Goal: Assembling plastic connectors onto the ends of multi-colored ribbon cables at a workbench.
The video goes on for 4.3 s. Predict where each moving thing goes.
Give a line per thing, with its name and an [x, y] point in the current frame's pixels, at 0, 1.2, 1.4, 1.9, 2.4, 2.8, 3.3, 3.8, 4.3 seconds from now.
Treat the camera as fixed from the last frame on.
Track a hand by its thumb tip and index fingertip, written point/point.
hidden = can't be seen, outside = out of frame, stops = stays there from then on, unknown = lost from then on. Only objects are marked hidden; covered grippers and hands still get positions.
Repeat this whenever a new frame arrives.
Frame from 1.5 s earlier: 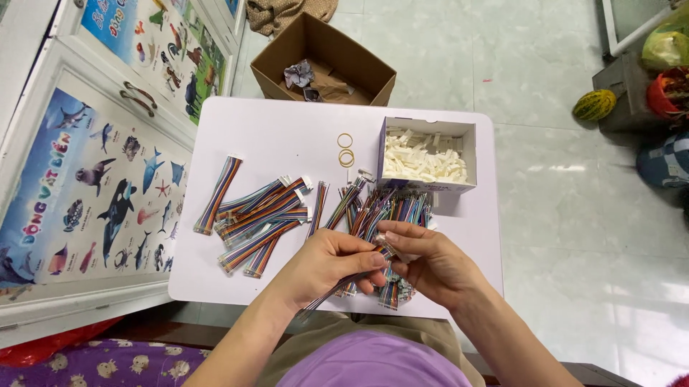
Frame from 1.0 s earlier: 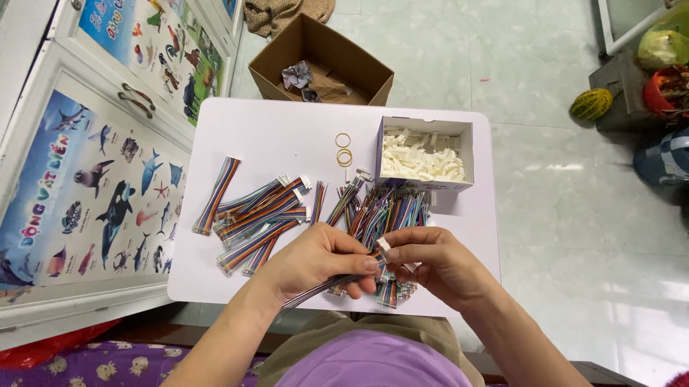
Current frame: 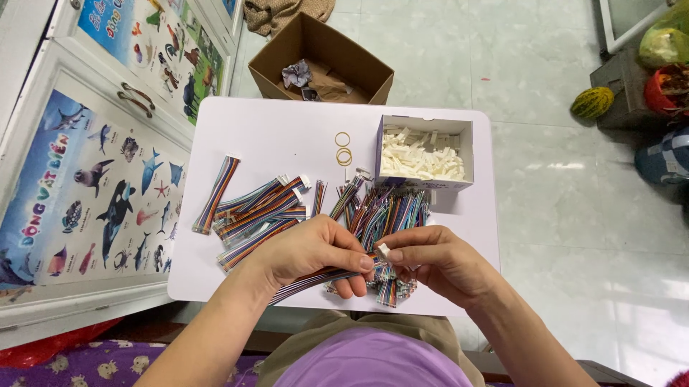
multi-colored ribbon cable: [321, 277] [318, 280] [319, 281] [316, 278] [316, 275] [316, 274] [319, 268] [318, 261] [315, 253]
left hand: [368, 262]/[369, 275] [364, 266]/[364, 278] [367, 269]/[365, 280] [368, 269]/[365, 276] [368, 265]/[365, 272] [356, 263]/[357, 276] [367, 254]/[365, 269] [369, 262]/[353, 240] [366, 262]/[358, 254]
right hand: [397, 254]/[385, 246] [390, 260]/[381, 252] [389, 259]/[381, 252] [386, 257]/[380, 253] [379, 260]/[374, 256] [378, 258]/[375, 252] [382, 253]/[377, 246] [384, 244]/[380, 241] [384, 240]/[381, 239]

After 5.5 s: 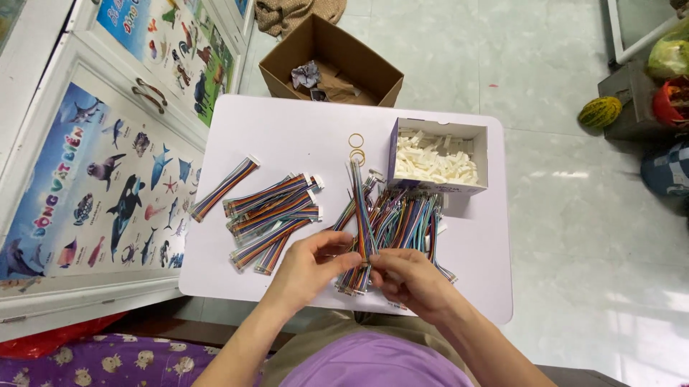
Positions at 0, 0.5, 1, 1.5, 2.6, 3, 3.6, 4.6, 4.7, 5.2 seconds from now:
multi-colored ribbon cable: [362, 215] [345, 221] [351, 237] [370, 295] [365, 305] [365, 299] [353, 287] [330, 304] [328, 302] [329, 297]
left hand: [355, 257]/[351, 242] [342, 209]/[359, 214] [339, 193]/[356, 193] [391, 259]/[398, 267] [385, 267]/[395, 279] [385, 265]/[394, 273] [375, 249]/[385, 254] [373, 288]/[376, 298] [373, 284]/[377, 295] [376, 279]/[375, 290]
right hand: [375, 258]/[374, 272] [372, 277]/[372, 296] [378, 290]/[372, 306] [403, 222]/[390, 250] [405, 226]/[393, 269] [404, 231]/[380, 253] [408, 223]/[376, 237] [401, 272]/[383, 265] [400, 274]/[381, 268] [402, 269]/[382, 262]

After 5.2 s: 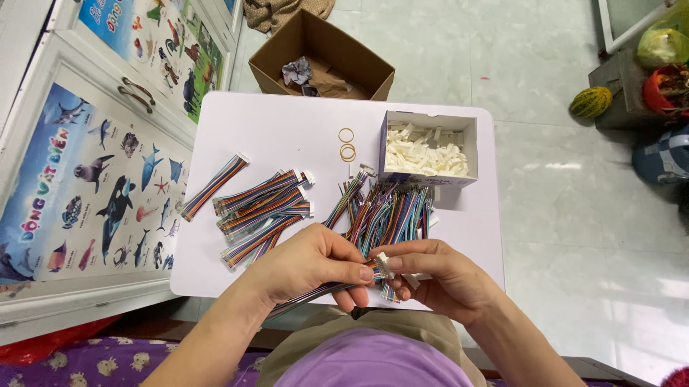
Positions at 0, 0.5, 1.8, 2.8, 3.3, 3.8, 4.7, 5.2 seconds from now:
multi-colored ribbon cable: [322, 290] [319, 293] [315, 267] [252, 209] stops
multi-colored ribbon cable: [343, 203] [343, 203] [343, 203] [341, 209] [344, 208] [346, 203] [361, 293] [349, 275]
small white plastic connector: [383, 261] [379, 257] [375, 246] [282, 181] stops
left hand: [369, 272]/[368, 283] [370, 277]/[369, 283] [363, 261]/[353, 279] [318, 241]/[311, 240] [348, 238]/[339, 233] [370, 251]/[380, 251] [383, 253]/[394, 256] [373, 238]/[383, 248]
right hand: [395, 262]/[376, 256] [386, 260]/[374, 252] [379, 252]/[374, 250] [381, 238]/[369, 243] [361, 237]/[343, 251] [371, 262]/[367, 274] [393, 219]/[369, 239] [401, 213]/[375, 232]

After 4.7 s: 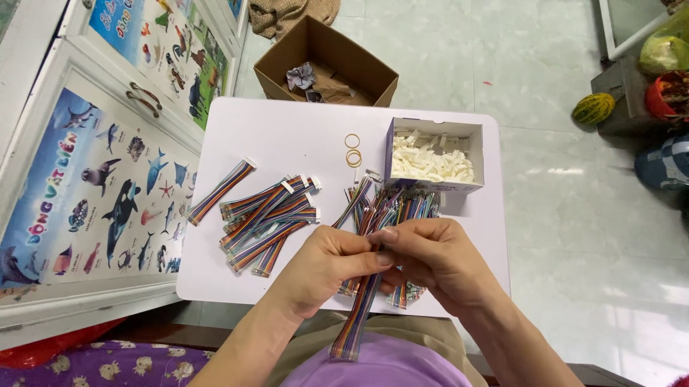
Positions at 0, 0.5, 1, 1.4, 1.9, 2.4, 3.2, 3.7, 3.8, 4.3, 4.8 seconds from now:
multi-colored ribbon cable: [363, 298] [351, 280] [343, 283] [334, 298] [336, 300] [324, 303] [326, 299] [325, 297] [324, 295] [325, 287] [330, 286]
small white plastic connector: hidden hidden hidden [381, 252] [385, 277] [386, 278] [389, 275] [384, 269] [387, 270] [381, 261] [381, 264]
left hand: [385, 258]/[395, 261] [374, 242]/[385, 252] [373, 247]/[385, 254] [367, 266]/[376, 275] [369, 271]/[378, 278] [367, 287]/[370, 302] [371, 284]/[370, 300] [373, 283]/[371, 294] [372, 281]/[371, 291] [375, 279]/[375, 287] [367, 273]/[370, 285]
right hand: [394, 224]/[371, 244] [402, 217]/[376, 237] [399, 223]/[384, 249] [397, 249]/[383, 241] [393, 260]/[383, 256] [395, 274]/[375, 268] [395, 278]/[376, 269] [394, 272]/[376, 264] [396, 273]/[380, 265] [386, 262]/[379, 261] [384, 266]/[377, 264]

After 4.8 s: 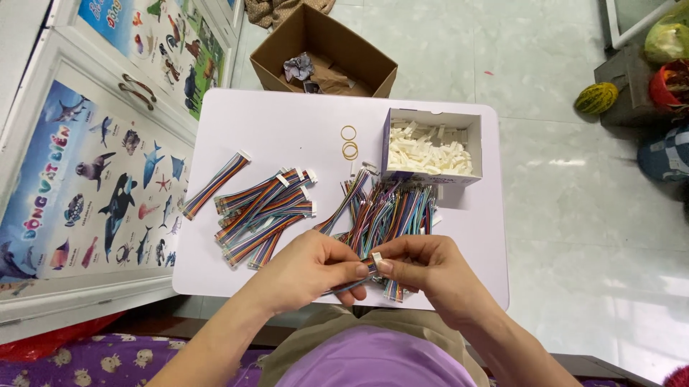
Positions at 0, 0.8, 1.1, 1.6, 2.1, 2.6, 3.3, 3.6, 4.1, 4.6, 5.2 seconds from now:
multi-colored ribbon cable: [325, 284] [309, 270] [306, 265] [252, 209] stops
multi-colored ribbon cable: [344, 203] [344, 203] [344, 203] [341, 208] [346, 192] [340, 237] [359, 291] [359, 294] [355, 303] [347, 285] [346, 283]
small white plastic connector: [378, 260] [373, 249] [364, 245] [296, 196] stops
left hand: [365, 269]/[367, 281] [361, 265]/[350, 273] [347, 251]/[341, 255] [324, 239]/[314, 236] [363, 249]/[375, 239] [321, 189]/[342, 196] [378, 257]/[388, 263] [380, 261]/[388, 267] [375, 261]/[384, 269] [370, 240]/[383, 252] [368, 243]/[379, 247]
right hand: [381, 262]/[375, 260] [378, 255]/[372, 249] [373, 250]/[369, 244] [384, 239]/[372, 242] [364, 253]/[356, 260] [368, 292]/[368, 304] [394, 218]/[398, 249] [391, 217]/[393, 251] [385, 220]/[366, 248] [396, 214]/[360, 236] [400, 218]/[406, 255]

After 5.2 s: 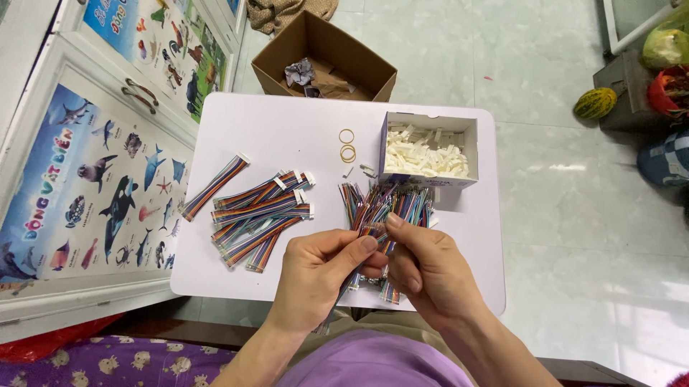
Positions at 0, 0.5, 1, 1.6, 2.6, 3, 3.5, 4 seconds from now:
multi-colored ribbon cable: [347, 281] [344, 280] [343, 282] [339, 257] [347, 225] [349, 206] [341, 239] [362, 300]
left hand: [368, 244]/[379, 247] [368, 243]/[380, 242] [364, 237]/[378, 245] [335, 208]/[346, 209] [363, 241]/[378, 250] [367, 258]/[381, 268] [333, 217]/[351, 222] [383, 261]/[393, 268]
right hand: [400, 219]/[406, 255] [399, 221]/[398, 257] [385, 233]/[370, 237] [360, 286]/[354, 251] [370, 279]/[378, 294] [378, 265]/[380, 282] [368, 298]/[393, 314] [403, 231]/[370, 243]

